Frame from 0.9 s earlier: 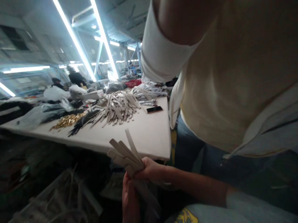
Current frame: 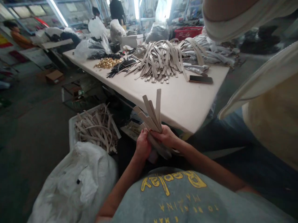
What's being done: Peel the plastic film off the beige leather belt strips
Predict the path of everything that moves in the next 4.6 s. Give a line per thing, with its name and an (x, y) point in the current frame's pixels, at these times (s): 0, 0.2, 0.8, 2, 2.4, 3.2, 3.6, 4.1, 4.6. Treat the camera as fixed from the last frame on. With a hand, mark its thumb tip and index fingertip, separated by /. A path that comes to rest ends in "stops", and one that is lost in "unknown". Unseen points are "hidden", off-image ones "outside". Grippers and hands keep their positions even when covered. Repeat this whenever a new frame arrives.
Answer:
bundle of beige leather strips: (154, 120) (157, 116) (146, 119) (148, 109) (148, 108) (154, 129) (148, 134) (145, 136) (145, 136)
beige leather strip: (156, 144) (150, 146) (152, 139) (151, 136) (152, 136) hidden hidden hidden hidden
beige leather strip: hidden hidden hidden hidden hidden hidden (141, 139) (137, 144) (140, 146)
left hand: (147, 128)/(150, 128) (142, 128)/(145, 129) (153, 137)/(155, 142) (153, 145)/(153, 146) (154, 149)/(154, 148) unknown
right hand: (149, 135)/(151, 134) (152, 128)/(153, 128) (149, 134)/(153, 133) (148, 125)/(153, 125) (148, 125)/(153, 125) (151, 142)/(154, 145) (147, 146)/(152, 152) (145, 148)/(150, 154) (144, 148)/(149, 154)

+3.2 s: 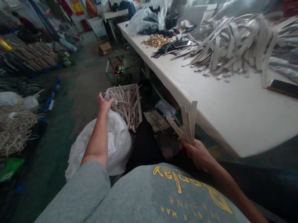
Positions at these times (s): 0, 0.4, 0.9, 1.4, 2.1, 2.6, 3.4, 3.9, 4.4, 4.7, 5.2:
bundle of beige leather strips: (188, 130) (178, 132) (174, 132) (173, 132) (173, 135) (173, 135) (176, 133) (176, 134) (176, 131) (178, 129) (170, 134)
beige leather strip: hidden (168, 132) (162, 135) (164, 138) (163, 137) (164, 137) (167, 139) (168, 139) (167, 140) (167, 141) (162, 135)
right hand: (180, 141)/(179, 145) (173, 142)/(174, 150) (170, 143)/(171, 152) (170, 143)/(170, 151) (169, 145)/(168, 146) (169, 144)/(168, 146) (172, 140)/(170, 143) (171, 140)/(168, 144) (170, 139)/(168, 142) (172, 135)/(173, 141) (166, 146)/(165, 144)

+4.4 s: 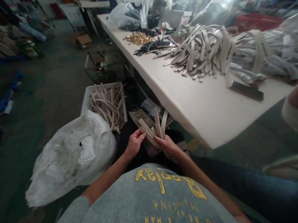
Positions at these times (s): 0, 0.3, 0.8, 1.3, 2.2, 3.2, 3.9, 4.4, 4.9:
bundle of beige leather strips: (159, 128) (161, 126) (153, 131) (153, 133) (154, 133) (158, 132) (161, 128) (158, 129) (158, 127)
beige leather strip: (150, 138) (151, 139) (146, 133) (147, 135) (149, 138) (152, 137) (156, 136) (154, 136) (154, 137)
left hand: (147, 133)/(147, 130) (146, 133)/(146, 129) (147, 135)/(148, 134) (148, 136)/(148, 135) (148, 137)/(148, 135) (146, 137)/(146, 136) unknown
right hand: (153, 136)/(152, 139) (155, 132)/(156, 138) (150, 144)/(149, 142) (150, 142)/(150, 143) (149, 142)/(150, 142) (153, 138)/(155, 141) (157, 136)/(157, 140) (154, 139)/(157, 143) (153, 138)/(156, 143)

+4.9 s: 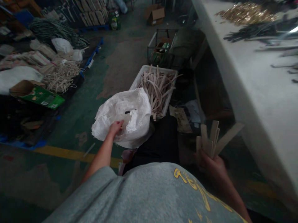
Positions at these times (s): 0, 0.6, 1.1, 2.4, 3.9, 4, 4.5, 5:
bundle of beige leather strips: (211, 142) (221, 149) (220, 151) (258, 145) (242, 145) (247, 146) (238, 141) (248, 150)
beige leather strip: (199, 149) (205, 152) (205, 155) (228, 148) (216, 151) (218, 151) (215, 147) (217, 151)
clear plastic film sleeve: hidden hidden (134, 113) (186, 140) (193, 126) (198, 131) (202, 149) (193, 129)
left hand: (123, 123)/(121, 125) (114, 121)/(114, 125) (133, 107)/(133, 109) (195, 151)/(196, 153) (203, 129)/(196, 130) (208, 139)/(200, 139) (210, 161)/(206, 160) (196, 128)/(194, 129)
right hand: (198, 150)/(197, 156) (207, 152)/(201, 158) (208, 153)/(201, 159) (235, 149)/(228, 156) (219, 155)/(215, 158) (222, 153)/(213, 157) (219, 150)/(217, 155) (221, 156)/(219, 161)

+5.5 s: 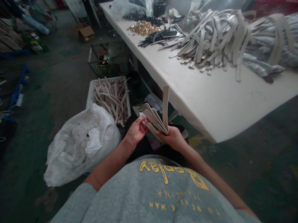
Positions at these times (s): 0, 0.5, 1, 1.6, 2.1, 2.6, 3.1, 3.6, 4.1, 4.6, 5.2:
bundle of beige leather strips: (162, 122) (161, 121) (163, 121) (163, 115) (171, 119) (165, 118) (167, 114) (175, 113) (165, 138) (195, 135) (181, 107)
beige leather strip: (154, 130) (154, 130) (151, 123) (150, 119) (159, 124) (158, 121) (166, 129) (166, 129) (159, 125) (137, 128) (157, 147)
clear plastic film sleeve: (143, 118) (146, 121) (139, 114) (145, 115) (149, 117) (156, 120) (159, 121) (160, 122) (156, 123) (137, 128) (153, 150)
left hand: (144, 116)/(145, 116) (148, 120)/(148, 121) (145, 115)/(143, 117) (154, 122)/(153, 121) (158, 120)/(155, 121) (161, 122)/(158, 123) (162, 122)/(159, 122) (164, 124)/(162, 124) (154, 114)/(158, 115) (120, 88)/(122, 89) (164, 132)/(167, 128)
right hand: (156, 133)/(159, 136) (155, 132)/(158, 135) (159, 130)/(161, 135) (162, 127)/(165, 132) (166, 129)/(169, 134) (167, 129)/(169, 134) (167, 127)/(169, 132) (169, 125)/(169, 126) (166, 139)/(165, 141) (181, 147)/(176, 145) (169, 120)/(163, 119)

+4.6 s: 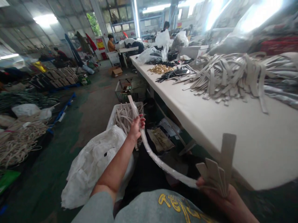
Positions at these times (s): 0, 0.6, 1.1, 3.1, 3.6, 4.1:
bundle of beige leather strips: (219, 173) (197, 139) (204, 142) hidden hidden hidden
beige leather strip: (153, 155) (174, 181) (180, 158) hidden hidden hidden
clear plastic film sleeve: (153, 155) (169, 184) (176, 168) hidden hidden hidden
left hand: (140, 115)/(141, 116) (181, 163)/(184, 160) (178, 168)/(179, 171) unknown
right hand: (203, 187)/(197, 184) (186, 151)/(179, 149) (192, 153)/(188, 151) unknown

